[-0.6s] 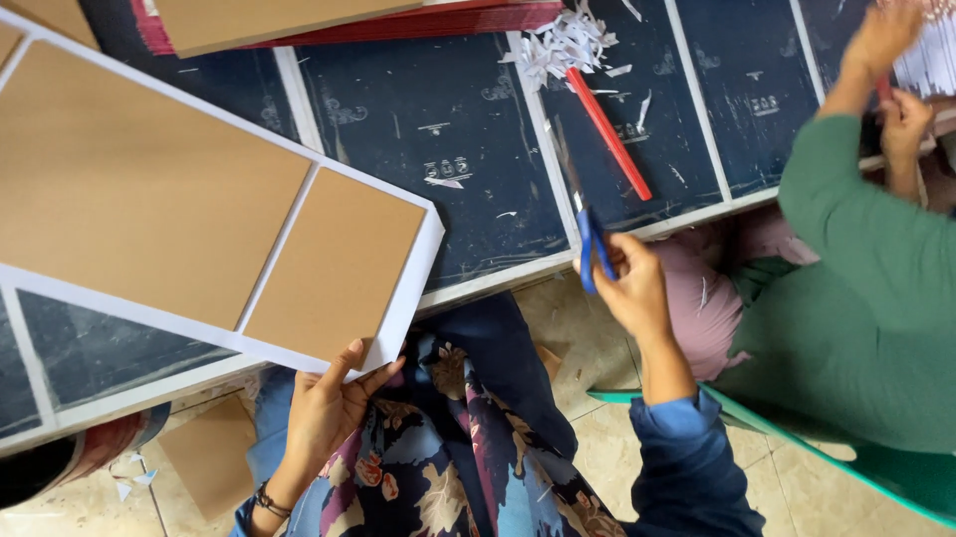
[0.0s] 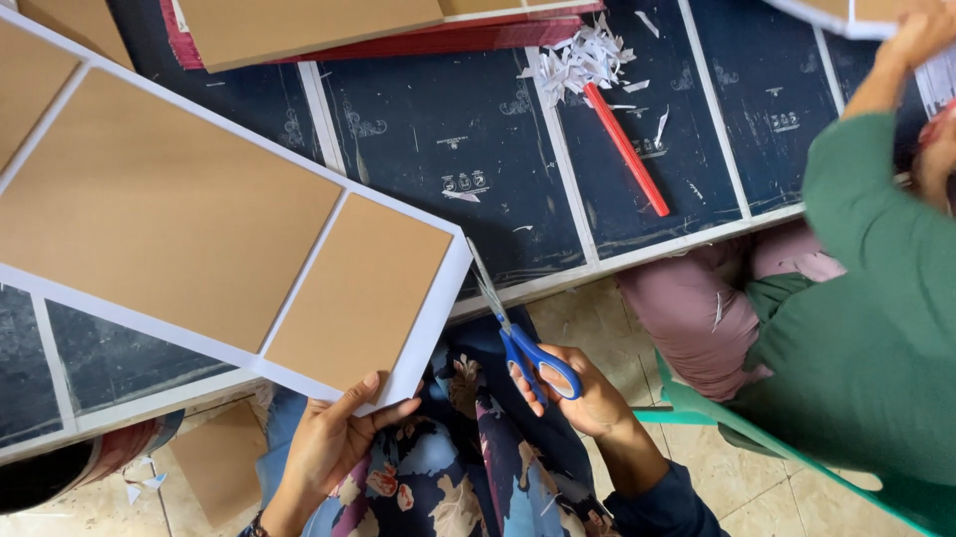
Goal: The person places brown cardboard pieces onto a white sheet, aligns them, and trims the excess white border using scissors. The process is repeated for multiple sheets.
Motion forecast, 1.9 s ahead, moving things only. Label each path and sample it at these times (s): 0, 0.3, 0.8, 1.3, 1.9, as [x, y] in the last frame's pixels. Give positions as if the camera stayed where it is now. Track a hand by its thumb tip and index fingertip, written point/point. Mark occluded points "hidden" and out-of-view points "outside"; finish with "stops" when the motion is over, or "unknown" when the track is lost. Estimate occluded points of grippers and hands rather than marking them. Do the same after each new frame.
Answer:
blue-handled scissors: [512, 334] [499, 318] [494, 322] [489, 324] [487, 318]
right hand: [536, 368]/[513, 372] [526, 355]/[501, 359] [518, 355]/[498, 360] [508, 363]/[498, 371] [507, 355]/[491, 365]

